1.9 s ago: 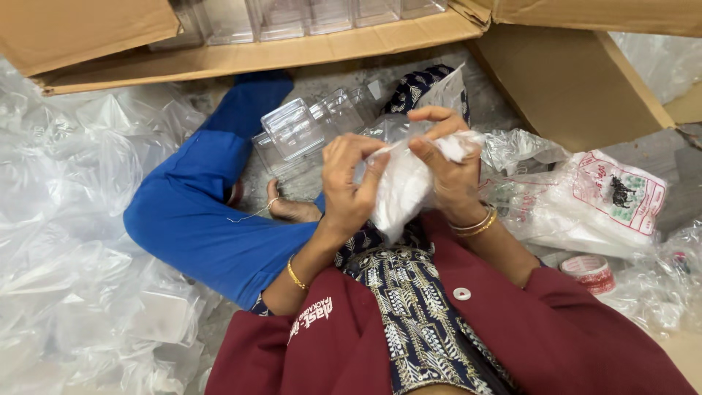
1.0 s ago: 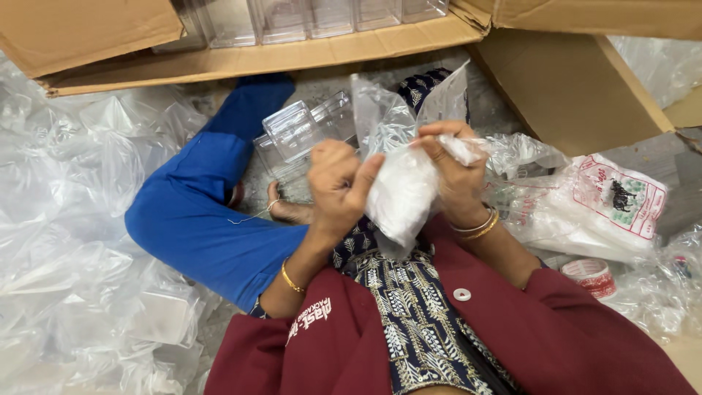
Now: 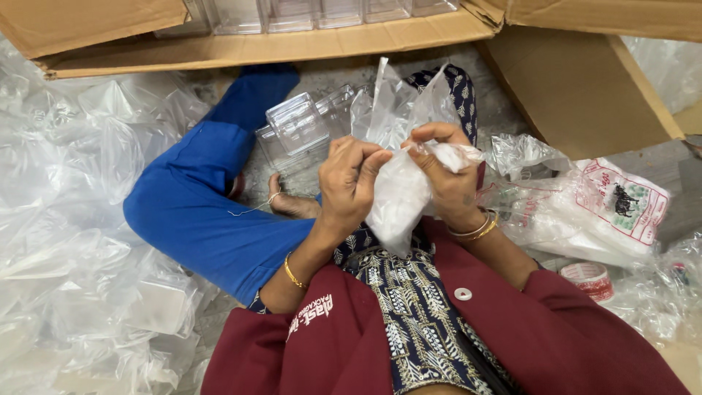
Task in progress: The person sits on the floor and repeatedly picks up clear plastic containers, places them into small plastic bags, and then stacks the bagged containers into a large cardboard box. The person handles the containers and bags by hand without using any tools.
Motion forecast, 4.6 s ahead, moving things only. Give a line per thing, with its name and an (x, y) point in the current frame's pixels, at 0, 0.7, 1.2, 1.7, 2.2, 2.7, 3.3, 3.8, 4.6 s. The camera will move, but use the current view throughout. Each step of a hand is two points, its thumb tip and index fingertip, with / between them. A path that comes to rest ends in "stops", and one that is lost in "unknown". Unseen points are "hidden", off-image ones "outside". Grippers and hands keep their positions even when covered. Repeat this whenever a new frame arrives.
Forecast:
bunch of thin plastic bags: (404, 189) (384, 234) (383, 207) (337, 215) (401, 259) (435, 272) (398, 273) (365, 217) (385, 174)
clear plastic container: (296, 123) (296, 123) (296, 123) (296, 123) (356, 236) (401, 291) (309, 305) hidden hidden
small clear plastic bag: hidden hidden (364, 245) (297, 224) (370, 253) (409, 301) (311, 304) hidden hidden
left hand: (387, 152)/(381, 157) (355, 191)/(355, 200) (354, 223)/(359, 220) (242, 221)/(231, 219) (314, 237)/(316, 239) (376, 283)/(381, 285) (272, 273)/(267, 274) outside (179, 99)/(162, 77)
right hand: (415, 152)/(420, 138) (397, 199)/(409, 187) (395, 185)/(383, 191) (310, 190)/(310, 189) (379, 236)/(373, 202) (430, 252)/(422, 251) (398, 266)/(396, 229) (373, 202)/(379, 191) (402, 142)/(404, 135)

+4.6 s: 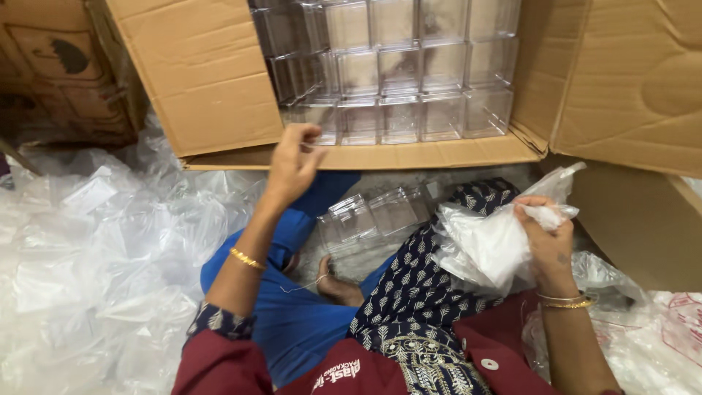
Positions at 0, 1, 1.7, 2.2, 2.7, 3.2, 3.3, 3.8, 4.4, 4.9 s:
bunch of thin plastic bags: (494, 241) (464, 231) (450, 226) (454, 234) (458, 233) (459, 225) stops
cardboard box flap: (200, 71) (90, 81) (121, 91) stops
left hand: (320, 150)/(312, 133) (171, 151)/(122, 149) (269, 207)/(239, 186) (280, 220)/(261, 197) (284, 220)/(272, 201) (286, 214)/(275, 196) stops
right hand: (516, 210)/(519, 204) (477, 205)/(478, 201) (466, 199)/(467, 197) (472, 207)/(473, 205) (477, 205)/(479, 203) (478, 198)/(480, 196) stops

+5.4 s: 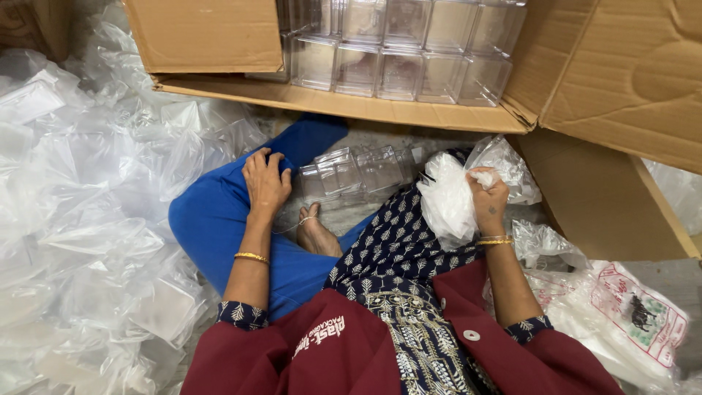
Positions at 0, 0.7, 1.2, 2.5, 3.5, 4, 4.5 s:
bunch of thin plastic bags: (449, 197) (446, 202) (435, 196) (408, 141) outside (278, 72) (348, 166)
cardboard box flap: (205, 31) (205, 31) (205, 31) outside outside outside (138, 10)
left hand: (288, 171)/(281, 155) (288, 175)/(281, 160) (322, 103)/(317, 87) outside outside (188, 10)/outside (270, 150)/(257, 145)
right hand: (469, 175)/(471, 174) (465, 180)/(467, 178) (454, 174)/(456, 171) (424, 121)/(426, 120) outside unknown

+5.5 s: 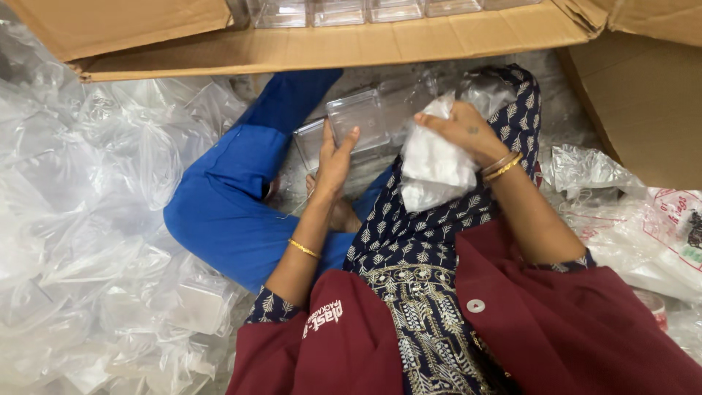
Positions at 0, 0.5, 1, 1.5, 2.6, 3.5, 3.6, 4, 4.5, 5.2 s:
bunch of thin plastic bags: (437, 159) (481, 150) (517, 147) (518, 134) (515, 96) (514, 168) (492, 190) (479, 218) (482, 226) (469, 215)
clear plastic container: (358, 121) (359, 120) (360, 100) stops
clear plastic container: (406, 101) (410, 100) (413, 76) stops
clear plastic container: hidden hidden hidden hidden outside (331, 132) (317, 155) stops
left hand: (355, 131)/(336, 113) (352, 130)/(339, 113) (329, 98)/(307, 80) (294, 17)/outside outside (367, 151)/(348, 111) (443, 203)/(433, 156) (470, 236)/(448, 190) (483, 215)/(473, 207) (423, 199)/(425, 214)
right hand: (419, 120)/(432, 132) (474, 96)/(476, 93) (522, 116)/(530, 111) (528, 110)/(534, 104) (524, 66)/(535, 58) (535, 136)/(534, 141) (494, 153)/(493, 158) (481, 174)/(492, 176) (490, 170)/(490, 174) (495, 159)/(482, 165)

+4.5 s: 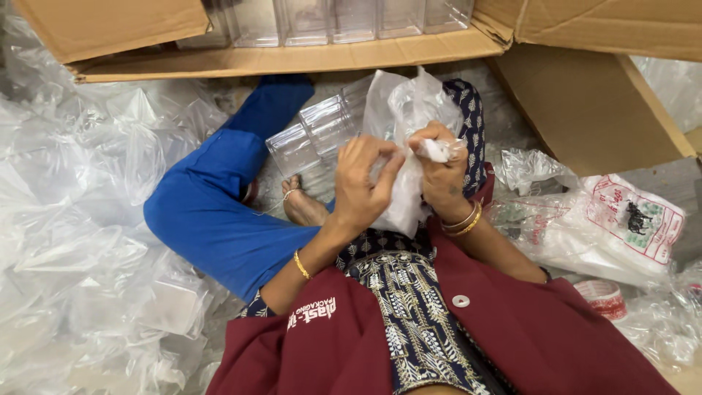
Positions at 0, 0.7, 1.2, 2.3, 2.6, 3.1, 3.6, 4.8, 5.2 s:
bunch of thin plastic bags: (406, 176) (406, 181) (378, 161) (445, 161) (449, 166) (418, 126) (371, 141) stops
clear plastic container: (292, 149) (292, 149) (287, 143) (427, 151) (433, 163) (134, 100) hidden hidden hidden
small clear plastic bag: hidden (391, 209) (348, 166) (433, 164) (442, 177) (137, 100) hidden hidden hidden
left hand: (400, 160)/(393, 155) (371, 168)/(374, 182) (308, 144)/(294, 135) (398, 122)/(400, 119) (404, 150)/(415, 146) (87, 139)/(92, 123) (6, 151)/outside (360, 98)/(355, 104) (367, 100)/(359, 98)
right hand: (412, 140)/(412, 143) (421, 139)/(413, 145) (360, 152)/(361, 142) (443, 144)/(446, 124) (436, 132)/(440, 109) (426, 93)/(432, 63) (386, 96)/(389, 90) (384, 94)/(386, 92) (386, 93)/(392, 92)

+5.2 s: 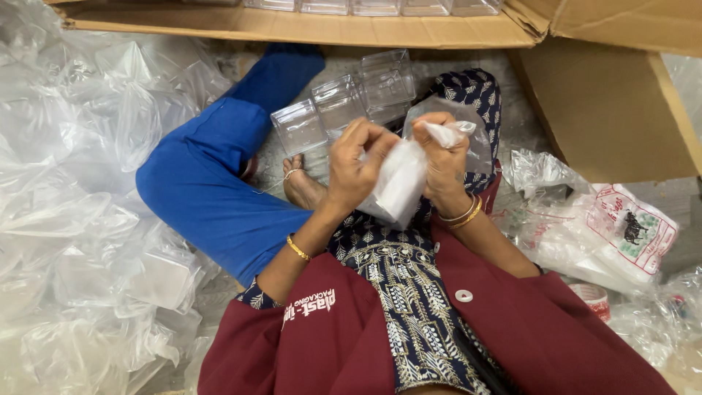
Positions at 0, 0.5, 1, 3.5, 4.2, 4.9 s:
bunch of thin plastic bags: (401, 176) (403, 176) (407, 176) (462, 118) (424, 135) (424, 132)
left hand: (400, 140)/(391, 136) (397, 141)/(388, 131) (419, 157)/(411, 150) outside (427, 102)/(420, 96) (426, 103)/(416, 99)
right hand: (415, 128)/(421, 126) (419, 130)/(427, 123) (434, 124)/(426, 134) (489, 82)/(498, 72) (428, 96)/(431, 90) (434, 89)/(434, 90)

